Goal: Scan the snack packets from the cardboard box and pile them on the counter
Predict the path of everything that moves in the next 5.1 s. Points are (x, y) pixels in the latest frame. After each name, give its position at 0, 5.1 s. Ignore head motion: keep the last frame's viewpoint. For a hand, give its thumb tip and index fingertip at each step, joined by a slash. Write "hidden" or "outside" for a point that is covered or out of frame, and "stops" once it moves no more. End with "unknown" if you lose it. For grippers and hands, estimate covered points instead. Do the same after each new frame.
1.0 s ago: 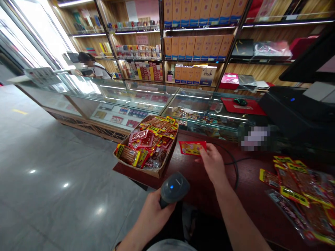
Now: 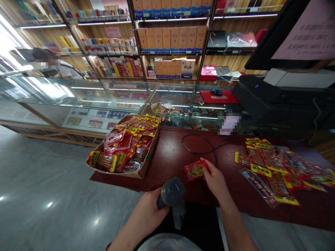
gray handheld barcode scanner: (172, 191) (172, 224)
red snack packet: (196, 170) (247, 177)
left hand: (164, 207)/(172, 204) (172, 247)/outside
right hand: (202, 167)/(200, 158) (146, 149)/(146, 153)

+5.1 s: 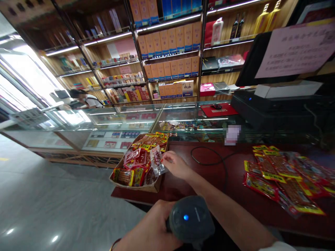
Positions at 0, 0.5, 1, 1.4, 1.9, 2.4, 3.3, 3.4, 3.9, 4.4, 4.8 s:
gray handheld barcode scanner: (191, 220) (187, 188) (176, 178) (174, 178) (181, 188) (180, 186) (183, 183) (183, 183) (184, 181) (178, 189) (166, 196)
clear dark snack packet: (157, 160) (215, 171) (202, 189) (199, 178) (200, 174) (201, 174) (200, 174) (200, 174) (202, 172) (256, 171) (256, 171)
left hand: (193, 237)/(200, 248) (187, 198)/(189, 197) (187, 189)/(182, 190) (180, 186)/(178, 190) (183, 199)/(182, 201) (182, 196)/(181, 199) (185, 192)/(184, 196) (185, 192)/(184, 196) (186, 191)/(185, 194) (180, 199)/(181, 199) (166, 210)/(169, 208)
right hand: (162, 163)/(162, 166) (209, 179)/(209, 175) (199, 193)/(195, 191) (205, 182)/(205, 181) (208, 177)/(206, 176) (209, 179)/(207, 176) (207, 177)/(207, 177) (207, 177)/(207, 177) (210, 175)/(210, 174) (263, 168)/(278, 160) (140, 169)/(138, 157)

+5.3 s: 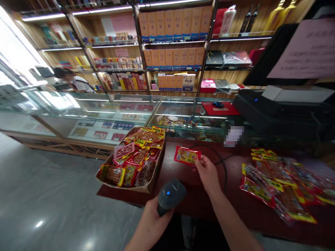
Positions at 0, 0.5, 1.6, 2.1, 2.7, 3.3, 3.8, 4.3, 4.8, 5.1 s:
gray handheld barcode scanner: (171, 195) (180, 197) (180, 200) (160, 202) (166, 198) (181, 200) (180, 200) (183, 200) (175, 201) (167, 204)
red snack packet: (187, 155) (203, 179) hidden (270, 172) (270, 172) (270, 172) (270, 172) hidden hidden hidden
red snack packet: (139, 158) (139, 158) (139, 158) (136, 160) (178, 162) (200, 174) (200, 174) (248, 166) (269, 170) (269, 170)
left hand: (170, 208)/(173, 208) (171, 212)/(178, 207) (169, 217)/(179, 213) (156, 218)/(162, 213) (161, 215)/(168, 209) (174, 216)/(181, 212) (176, 215)/(182, 211) (178, 215)/(185, 211) (170, 219)/(179, 213) (159, 224)/(169, 216)
right hand: (193, 158)/(191, 156) (211, 177)/(209, 173) unknown

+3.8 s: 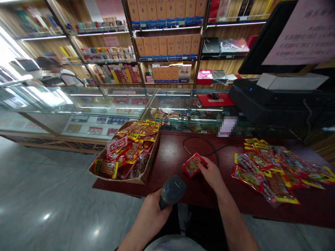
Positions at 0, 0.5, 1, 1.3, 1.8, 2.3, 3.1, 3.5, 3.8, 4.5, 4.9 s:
gray handheld barcode scanner: (173, 191) (176, 190) (168, 192) (159, 195) (162, 196) (174, 190) (171, 185) (172, 187) (172, 186) (171, 188) (153, 196)
red snack packet: (193, 165) (240, 156) (259, 159) (259, 159) (259, 159) (259, 159) (259, 159) (259, 159) (259, 159) hidden hidden
yellow-edged spicy strip packet: (132, 151) (132, 151) (132, 151) (132, 152) (137, 152) (193, 166) (194, 165) (194, 165) (201, 165) (259, 154) (259, 154)
left hand: (168, 205)/(174, 201) (170, 204)/(177, 200) (162, 209)/(171, 202) (151, 214)/(161, 206) (155, 215)/(165, 207) (167, 206)/(174, 202) (171, 197)/(174, 194) (171, 200)/(174, 200) (173, 197)/(174, 200) (170, 201)/(173, 200) (152, 210)/(155, 214)
right hand: (197, 162)/(196, 158) (242, 158)/(245, 156) (208, 144)/(211, 134) (140, 153)/(132, 147) (147, 149)/(144, 148) (195, 167)/(197, 161) (196, 171)/(195, 167) (188, 179)/(190, 171) (204, 169)/(204, 166) (240, 160)/(240, 157) (140, 159)/(133, 154)

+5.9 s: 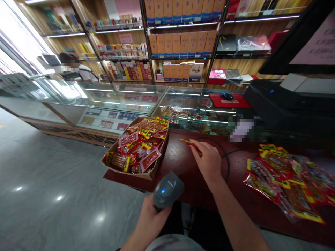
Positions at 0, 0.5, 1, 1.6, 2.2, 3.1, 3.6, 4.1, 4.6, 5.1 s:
gray handheld barcode scanner: (168, 191) (177, 188) (179, 190) (183, 189) (180, 189) (172, 190) (178, 190) (184, 196) (186, 196) (191, 193)
yellow-edged spicy strip packet: (188, 142) (198, 174) (210, 174) (217, 172) (300, 187) stops
red snack packet: (150, 160) (150, 160) (150, 160) (150, 160) (150, 160) (192, 169) (207, 177) (207, 173) (211, 170) (247, 170)
left hand: (170, 202)/(169, 210) (177, 200)/(181, 199) (176, 204)/(180, 203) (181, 201)/(185, 200) (175, 203)/(180, 202) (169, 204)/(176, 201) (171, 204)/(178, 202) (175, 210)/(182, 207) (177, 211)/(186, 208) (181, 206)/(190, 204)
right hand: (190, 147)/(188, 142) (203, 176)/(203, 165) (212, 172)/(208, 168) (222, 171)/(219, 167) unknown

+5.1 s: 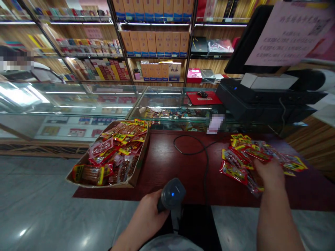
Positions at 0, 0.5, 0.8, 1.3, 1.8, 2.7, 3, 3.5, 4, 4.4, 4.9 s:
gray handheld barcode scanner: (173, 194) (155, 201) (145, 207) (150, 202) (149, 198) (159, 190) (156, 188) (158, 187) (158, 189) (161, 183) (156, 186)
red snack packet: (223, 161) (255, 155) stops
clear dark snack packet: hidden (126, 172) (126, 172) (124, 170) (122, 165) (184, 166) (179, 173) stops
left hand: (163, 210)/(172, 206) (147, 220)/(156, 213) (138, 224)/(145, 220) (142, 223)/(150, 216) (140, 219)/(149, 211) (154, 206)/(160, 201) (154, 201)/(158, 199) (155, 200)/(158, 198) (155, 202)/(159, 200) (160, 194)/(163, 190) (155, 199)/(157, 196)

